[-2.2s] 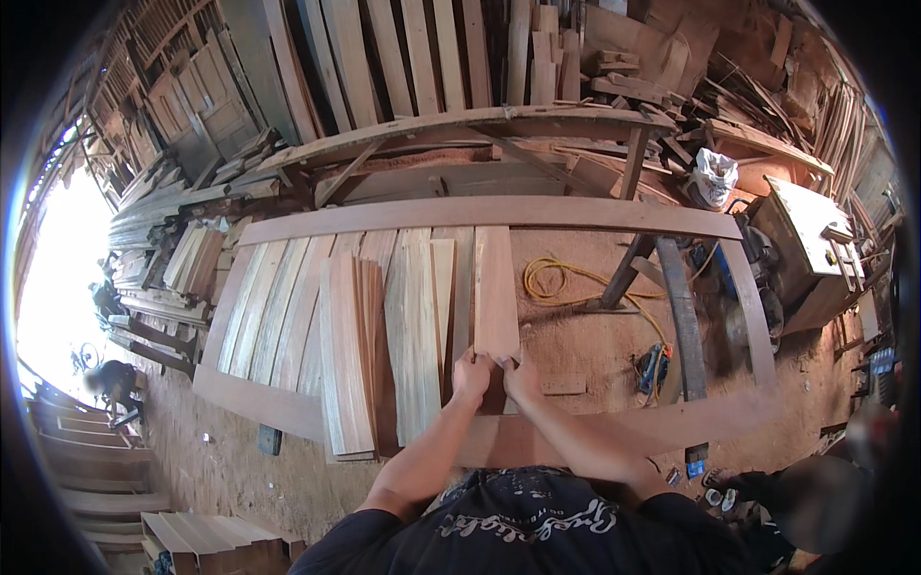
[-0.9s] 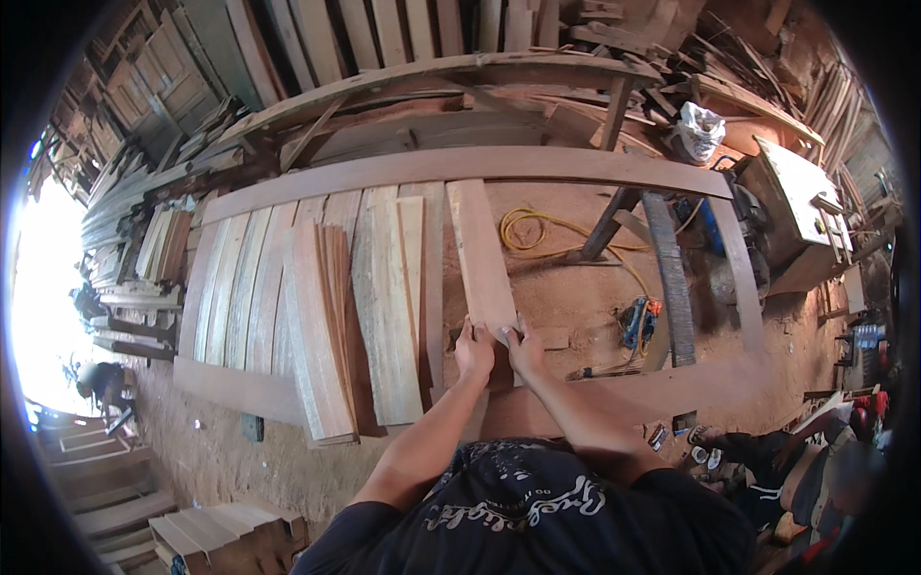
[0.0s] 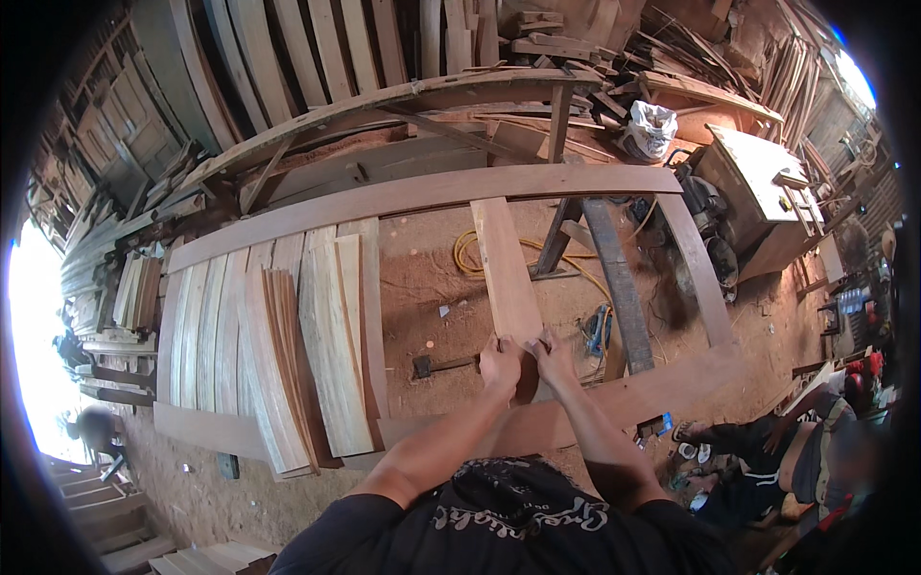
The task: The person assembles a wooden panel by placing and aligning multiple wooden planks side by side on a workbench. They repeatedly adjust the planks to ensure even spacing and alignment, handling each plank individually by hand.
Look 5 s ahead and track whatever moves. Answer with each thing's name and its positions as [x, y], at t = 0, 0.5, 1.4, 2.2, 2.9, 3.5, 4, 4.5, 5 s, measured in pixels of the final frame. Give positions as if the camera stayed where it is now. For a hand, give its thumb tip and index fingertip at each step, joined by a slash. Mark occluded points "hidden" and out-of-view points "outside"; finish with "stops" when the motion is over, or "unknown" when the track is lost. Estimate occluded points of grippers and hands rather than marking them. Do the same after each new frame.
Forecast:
reddish-brown wooden plank: [507, 273] [505, 277] [502, 298] stops
pale plank with grey streaks: [330, 342] [330, 342] [330, 342] [330, 342] [330, 342] [330, 342] [330, 342] [348, 332] [420, 312]
left hand: [505, 336]/[503, 335] [502, 343]/[499, 343] [503, 358]/[496, 357] [510, 388]/[497, 392] [513, 387]/[499, 390] [518, 390]/[505, 392] [422, 381]/[388, 368] [391, 396]/[351, 390] [415, 367]/[396, 360]
right hand: [534, 343]/[539, 328] [530, 348]/[534, 335] [524, 349]/[530, 336] [528, 388]/[526, 384] [530, 386]/[525, 382] [535, 390]/[527, 384] [554, 367]/[561, 353] [505, 380]/[510, 364] [447, 368]/[454, 368]

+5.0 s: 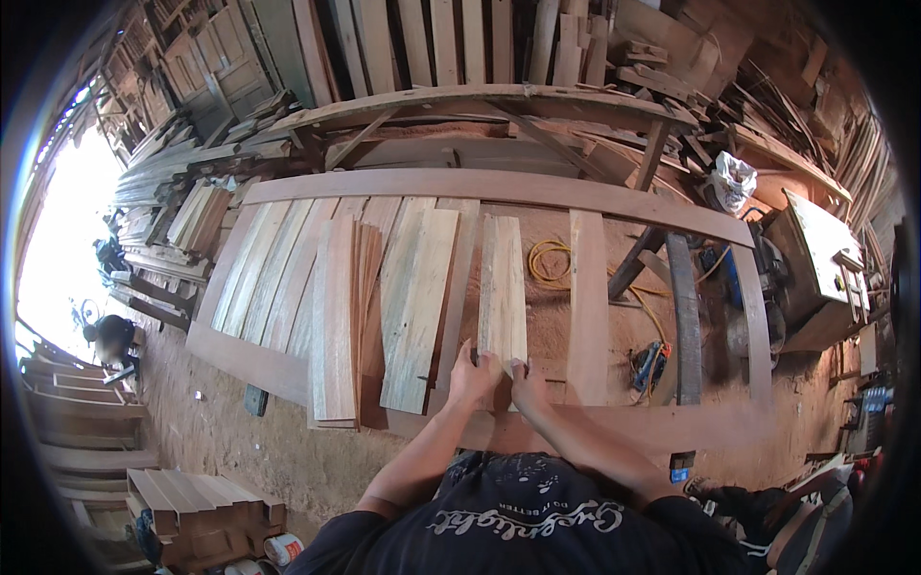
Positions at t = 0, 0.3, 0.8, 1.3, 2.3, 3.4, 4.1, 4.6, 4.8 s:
pale plank with grey streaks: [502, 299] [497, 288] [492, 291] [489, 301] stops
left hand: [484, 350]/[464, 340] [475, 342]/[465, 328] [467, 338]/[461, 325] [458, 356]/[455, 346] [468, 401]/[467, 391] [467, 413]/[461, 397] stops
right hand: [514, 358]/[518, 360] [506, 348]/[512, 351] [497, 344]/[506, 351] [492, 353]/[501, 351] [488, 390]/[490, 379] [490, 393]/[494, 392] [507, 272]/[518, 273] [502, 273]/[507, 272] [499, 272]/[507, 270]

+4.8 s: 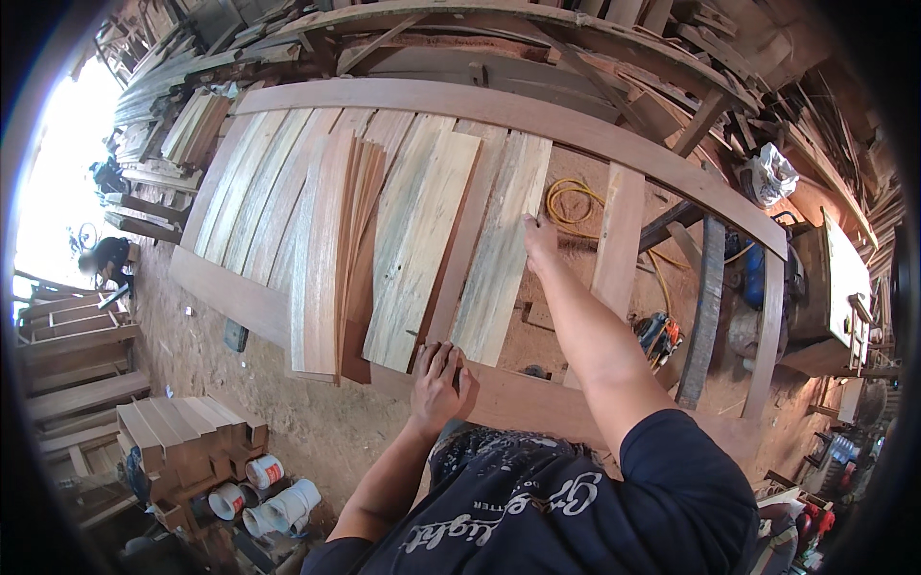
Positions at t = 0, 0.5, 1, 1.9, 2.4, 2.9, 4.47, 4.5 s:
pale yellowish plank: [419, 252] [419, 252] [549, 239] [561, 266] [563, 266] [557, 267] stops
left hand: [464, 372]/[456, 349] [421, 323]/[395, 296] [523, 343]/[505, 314] [531, 334]/[512, 305] [534, 335]/[515, 309] [501, 341]/[502, 325] [498, 383]/[505, 364] [498, 383]/[505, 364]
right hand: [522, 215]/[531, 212] [540, 277]/[555, 259] [528, 310]/[535, 296] [562, 299]/[562, 294] [565, 300]/[565, 293] [550, 342]/[559, 334] [547, 349]/[562, 339] [546, 349]/[562, 339]

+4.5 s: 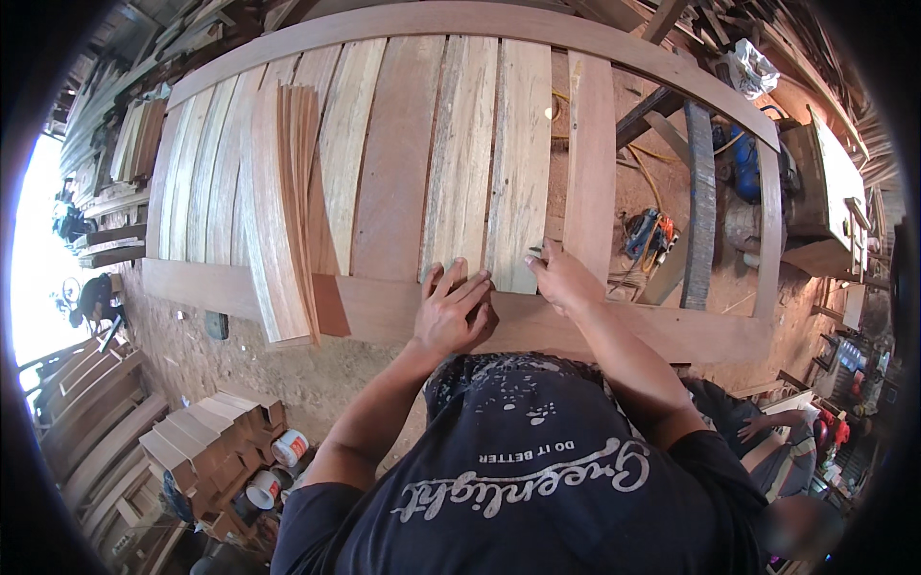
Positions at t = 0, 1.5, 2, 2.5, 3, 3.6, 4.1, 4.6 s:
reddish-brown wooden plank: [590, 172] [598, 178] [575, 173] [584, 173] [581, 174] [567, 175] [574, 173] [575, 171]
left hand: [484, 305]/[487, 283] [504, 306]/[508, 274] [557, 302]/[558, 257] [560, 307]/[564, 260] [561, 305]/[558, 254] [556, 308]/[551, 257] stops
right hand: [530, 259]/[546, 245] [592, 230]/[608, 213] [602, 180]/[596, 181] [633, 200]/[601, 202] [636, 173]/[607, 178] [618, 135]/[589, 145] [616, 203]/[576, 210] [605, 218]/[564, 219]

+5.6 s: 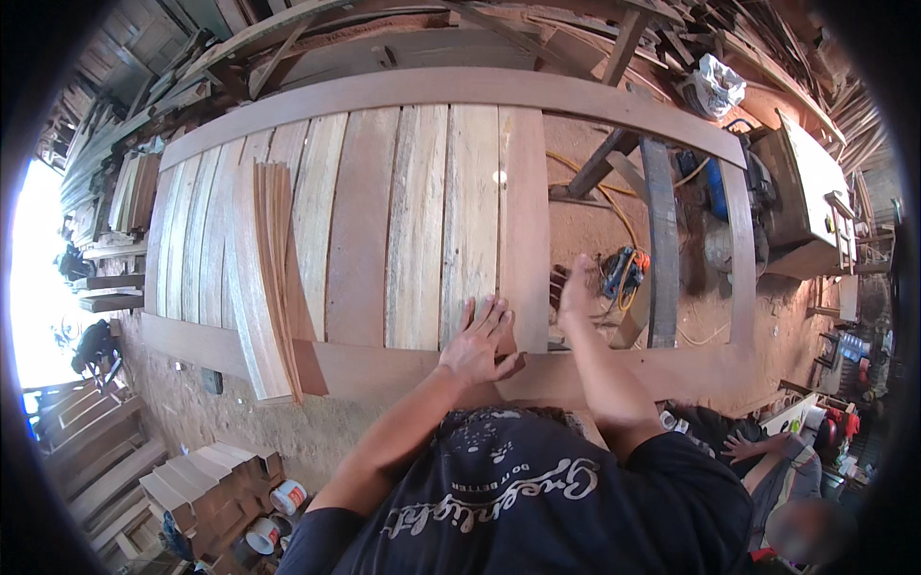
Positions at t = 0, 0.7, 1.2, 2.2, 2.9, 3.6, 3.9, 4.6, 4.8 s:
right hand: [572, 252]/[540, 264] [534, 226]/[547, 226] [468, 172]/[494, 140] [481, 160]/[508, 138] [582, 257]/[571, 263] [529, 256]/[536, 267] [533, 215]/[541, 226] stops

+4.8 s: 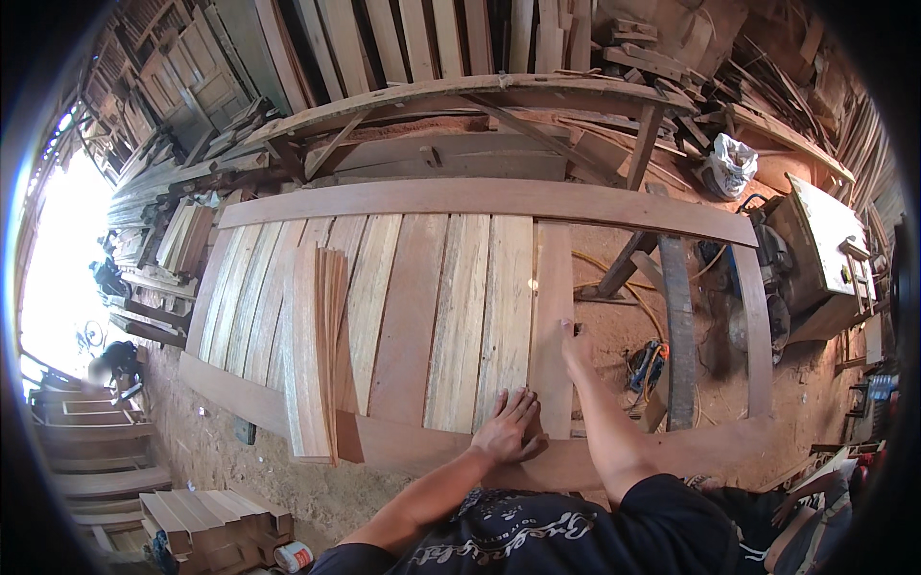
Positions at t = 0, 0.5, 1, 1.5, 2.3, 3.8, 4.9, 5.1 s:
left hand: [542, 439]/[532, 400] [542, 438]/[535, 400] [541, 439]/[531, 402] [540, 441]/[534, 404] [540, 442]/[531, 404] [528, 432]/[531, 404] [536, 428]/[538, 402] [526, 423]/[525, 394]
right hand: [566, 319]/[573, 326] [568, 318]/[575, 326] [565, 319]/[569, 327] [571, 324]/[576, 331] [570, 316]/[574, 324] [550, 424]/[545, 411] [558, 423]/[554, 412] [571, 405]/[578, 391]

